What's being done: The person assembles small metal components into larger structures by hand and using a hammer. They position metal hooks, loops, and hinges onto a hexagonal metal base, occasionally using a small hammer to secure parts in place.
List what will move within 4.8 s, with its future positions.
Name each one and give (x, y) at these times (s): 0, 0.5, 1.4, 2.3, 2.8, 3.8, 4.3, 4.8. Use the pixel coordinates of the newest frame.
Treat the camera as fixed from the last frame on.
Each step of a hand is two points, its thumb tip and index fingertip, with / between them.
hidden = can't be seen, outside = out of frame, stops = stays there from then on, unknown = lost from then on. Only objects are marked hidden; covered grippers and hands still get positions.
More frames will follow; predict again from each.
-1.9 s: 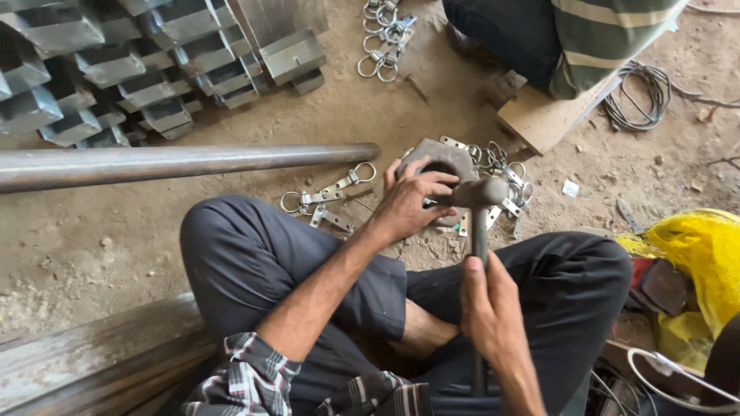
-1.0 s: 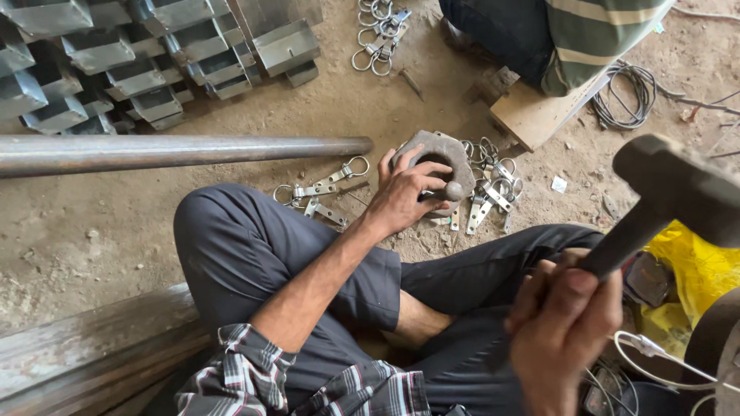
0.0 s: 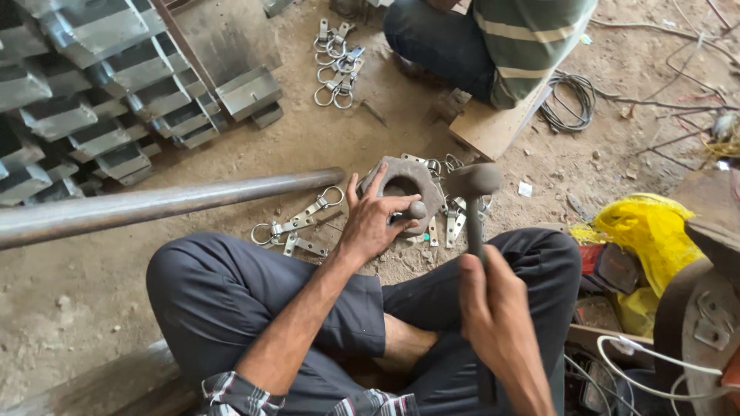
hammer: (473, 199) (455, 209) (540, 219) (480, 205) (443, 217) (607, 217) (615, 182) (483, 178)
right hand: (468, 259)/(463, 279) (449, 261)/(447, 270) (523, 261)/(496, 280) (480, 253)/(466, 278) (441, 254)/(439, 280) (550, 261)/(525, 256) (554, 251)/(522, 255) (478, 219)/(462, 242)

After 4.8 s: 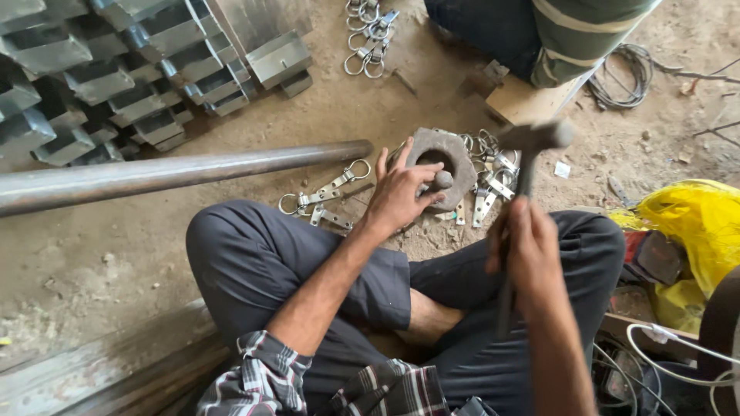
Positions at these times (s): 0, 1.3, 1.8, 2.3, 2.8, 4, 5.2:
hammer: (530, 156) (514, 127) (510, 129) (516, 123) (451, 186) (467, 203) (475, 229)
round-headed metal punch: (443, 180) (431, 193) (429, 173) (445, 170) hidden hidden hidden
left hand: (445, 199)/(440, 179) (412, 170)/(400, 140) (415, 159)/(414, 137) (418, 141)/(404, 133) (389, 142)/(389, 121) (340, 147)/(348, 141) (324, 91)/(322, 74)
right hand: (519, 201)/(498, 224) (485, 160)/(479, 160) (482, 164)/(474, 153) (499, 164)/(504, 172) (462, 211)/(470, 187) (443, 245)/(458, 216) (463, 341)/(448, 311)

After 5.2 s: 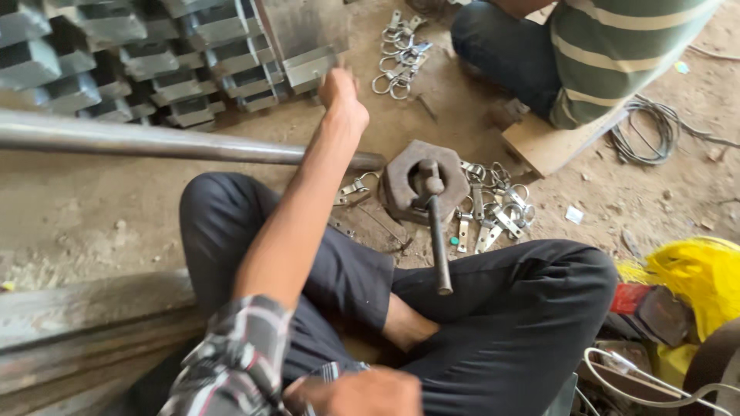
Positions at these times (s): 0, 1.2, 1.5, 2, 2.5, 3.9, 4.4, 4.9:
hammer: (434, 203) (485, 172) (564, 194) (497, 190) (454, 190) (455, 180) (444, 194) (494, 232)
round-headed metal punch: hidden (423, 168) (432, 182) (432, 188) (426, 191) (436, 178) (430, 183) (425, 175)
left hand: (332, 85)/(332, 69) (423, 181)/(422, 158) (430, 195)/(429, 173) (431, 201)/(425, 182) (429, 199)/(424, 183) (432, 190)/(428, 172) (430, 199)/(429, 183) (415, 194)/(414, 172)
right hand: (406, 304)/(399, 278) (484, 244)/(484, 233) (514, 268)/(516, 246) (477, 259)/(471, 255) (448, 258)/(453, 268) (449, 251)/(455, 263) (429, 255)/(443, 255) (494, 284)/(477, 295)

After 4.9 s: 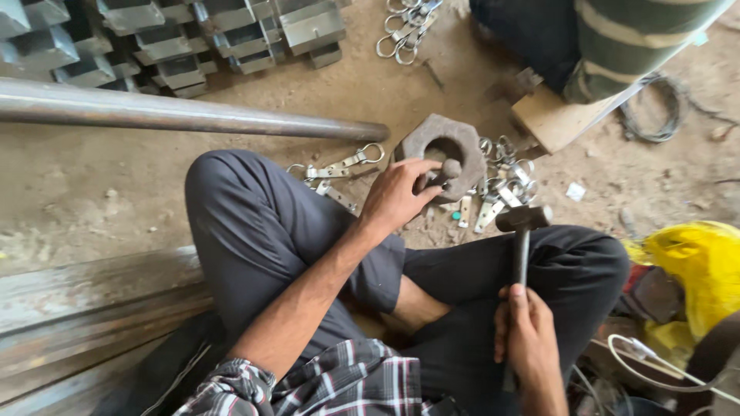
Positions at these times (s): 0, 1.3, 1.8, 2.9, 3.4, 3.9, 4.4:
hammer: (523, 233) (506, 225) (507, 224) (507, 225) (505, 224) (523, 239) (562, 212)
round-headed metal punch: (450, 170) (463, 176) (462, 176) (463, 174) (464, 174) (456, 178) (458, 177)
left hand: (438, 189)/(437, 165) (437, 182)/(448, 156) (448, 191)/(451, 169) (461, 195)/(457, 145) (462, 190)/(473, 158) (462, 191)/(459, 167) (460, 193)/(455, 172)
right hand: (518, 286)/(499, 295) (475, 283)/(486, 290) (476, 281)/(487, 290) (477, 281)/(487, 288) (476, 280)/(489, 287) (520, 315)/(499, 296) (527, 264)/(534, 247)

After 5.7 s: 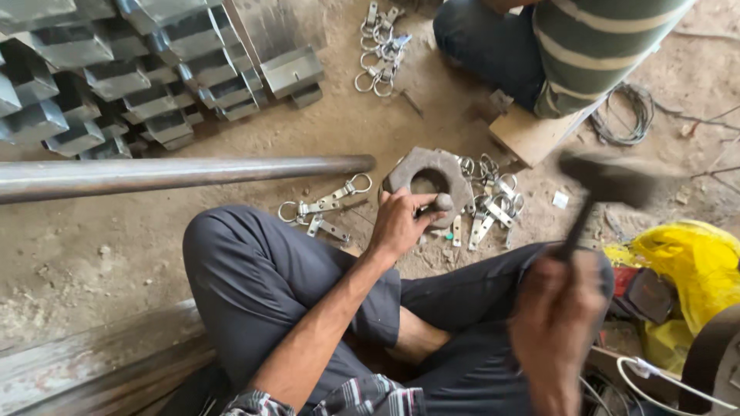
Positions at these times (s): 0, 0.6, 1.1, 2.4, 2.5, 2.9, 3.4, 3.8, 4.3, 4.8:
hammer: (601, 196) (507, 218) (465, 223) (454, 208) stops
right hand: (558, 264)/(544, 278) (493, 269)/(496, 282) (453, 275)/(460, 282) (444, 246)/(455, 255) (445, 247)/(453, 256) (443, 247)/(453, 257) (438, 250)/(455, 255) stops

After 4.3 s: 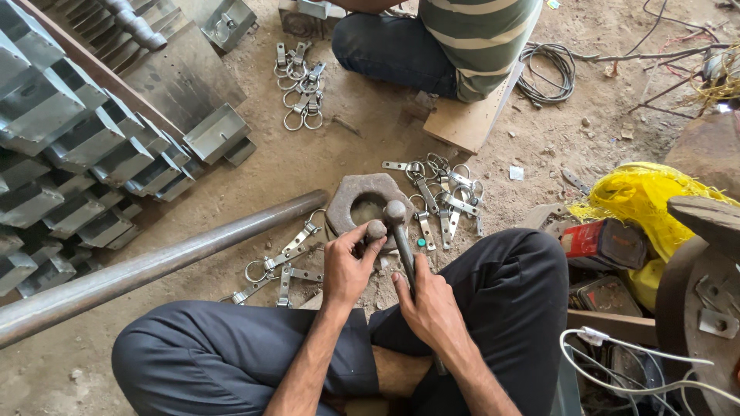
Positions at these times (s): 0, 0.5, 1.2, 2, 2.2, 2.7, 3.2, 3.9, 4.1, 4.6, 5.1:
hammer: (398, 226) (398, 227) (398, 227) (394, 237) (390, 233) (418, 199) (400, 228) (593, 199) (402, 230) (390, 241) (563, 254)
right hand: (395, 277)/(414, 266) (395, 275)/(414, 271) (398, 273)/(411, 264) (403, 286)/(411, 237) (402, 285)/(413, 238) (428, 263)/(429, 254) (411, 282)/(423, 293) (552, 253)/(523, 259) (416, 275)/(423, 286) (398, 288)/(407, 290) (449, 293)/(459, 312)

